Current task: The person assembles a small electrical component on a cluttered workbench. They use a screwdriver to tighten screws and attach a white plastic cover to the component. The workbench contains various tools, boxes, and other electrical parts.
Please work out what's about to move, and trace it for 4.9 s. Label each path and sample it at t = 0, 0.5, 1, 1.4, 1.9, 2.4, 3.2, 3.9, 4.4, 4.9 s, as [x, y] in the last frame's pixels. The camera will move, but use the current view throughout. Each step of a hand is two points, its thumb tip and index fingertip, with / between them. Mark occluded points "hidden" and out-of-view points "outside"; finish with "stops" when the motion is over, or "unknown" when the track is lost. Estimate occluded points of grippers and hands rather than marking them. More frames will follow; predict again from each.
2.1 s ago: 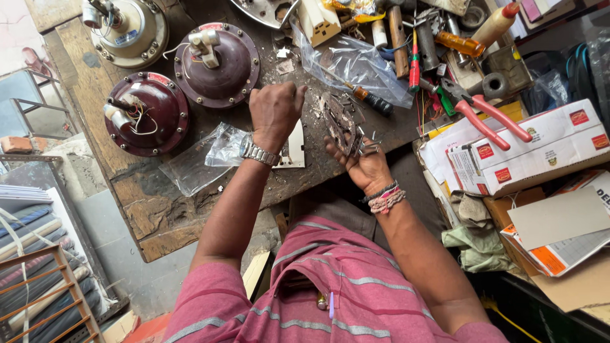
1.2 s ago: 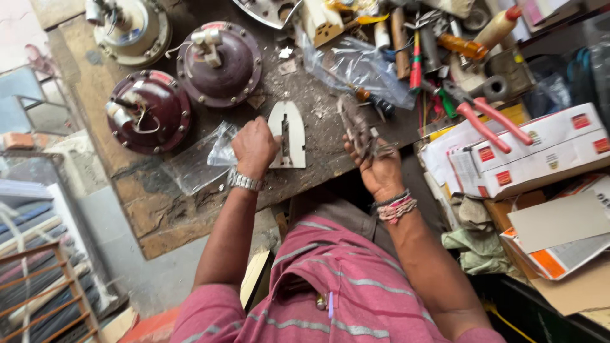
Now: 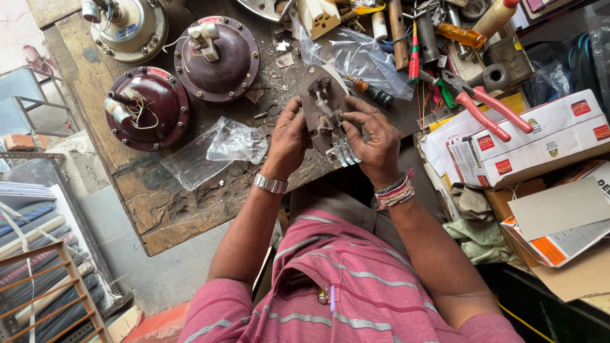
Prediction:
brown metal iron plate with terminals: [325, 111] [324, 109] [325, 109] [331, 125] [334, 125] [335, 125] [324, 110] [328, 109] stops
white flat iron-shaped plate: [329, 103] [327, 102] [330, 100] [334, 117] [336, 116] [335, 117] [324, 102] [329, 101] stops
left hand: [307, 105]/[315, 102] [305, 106]/[313, 97] [309, 108]/[312, 99] [317, 125]/[320, 116] [321, 126]/[314, 103] [311, 113]/[323, 111] [301, 103]/[309, 96] [309, 100]/[314, 96] stops
right hand: [343, 123]/[346, 115] [342, 119]/[345, 112] [348, 119]/[348, 108] [347, 121]/[346, 107] [353, 121]/[346, 102] [351, 115]/[346, 100] [348, 144]/[347, 119] [360, 130]/[349, 119] [356, 125]/[350, 118] [355, 125]/[349, 119]

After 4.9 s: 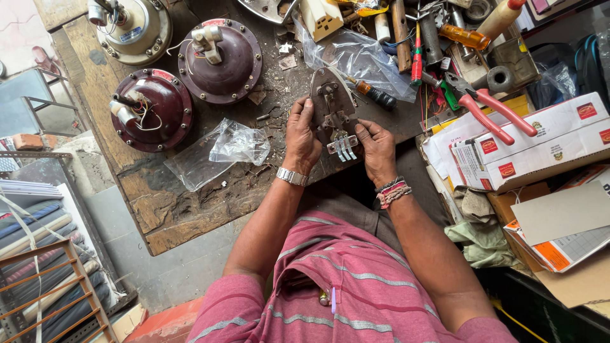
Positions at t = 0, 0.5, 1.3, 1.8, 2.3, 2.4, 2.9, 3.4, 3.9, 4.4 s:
brown metal iron plate with terminals: [334, 112] [334, 112] [332, 114] [333, 118] [334, 124] [334, 125] [316, 124] [279, 123] [307, 124] [333, 121]
white flat iron-shaped plate: [333, 105] [333, 105] [331, 108] [332, 111] [333, 119] [333, 120] [315, 119] [276, 117] [305, 118] [330, 116]
left hand: [308, 101]/[313, 97] [310, 101]/[315, 98] [317, 116]/[313, 98] [318, 118]/[312, 99] [321, 126]/[317, 111] [321, 127]/[318, 114] [302, 126]/[297, 110] [265, 125]/[258, 109] [293, 128]/[288, 112] [319, 122]/[313, 106]
right hand: [357, 128]/[352, 121] [358, 127]/[352, 121] [357, 129]/[353, 121] [356, 133]/[356, 126] [357, 137]/[358, 133] [358, 138]/[359, 134] [369, 128]/[372, 120] [345, 115]/[332, 121] [366, 101]/[353, 85] [375, 129]/[373, 118]

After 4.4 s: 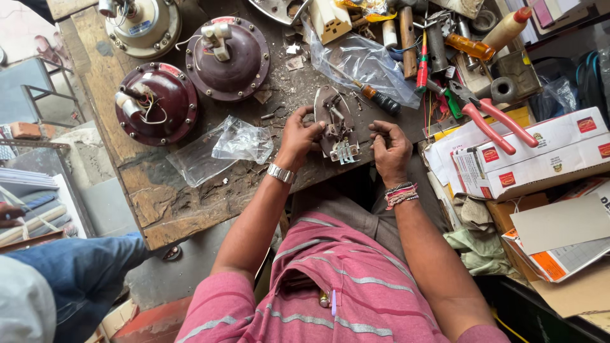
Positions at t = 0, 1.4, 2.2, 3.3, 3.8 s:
left hand: [322, 124]/[316, 108] [282, 138]/[282, 136] [318, 153]/[311, 133] [328, 144]/[325, 137] [310, 135]/[311, 125]
right hand: [377, 134]/[376, 123] [377, 134]/[372, 126] [538, 117]/[567, 93] [357, 137]/[353, 130] [359, 137]/[357, 133]

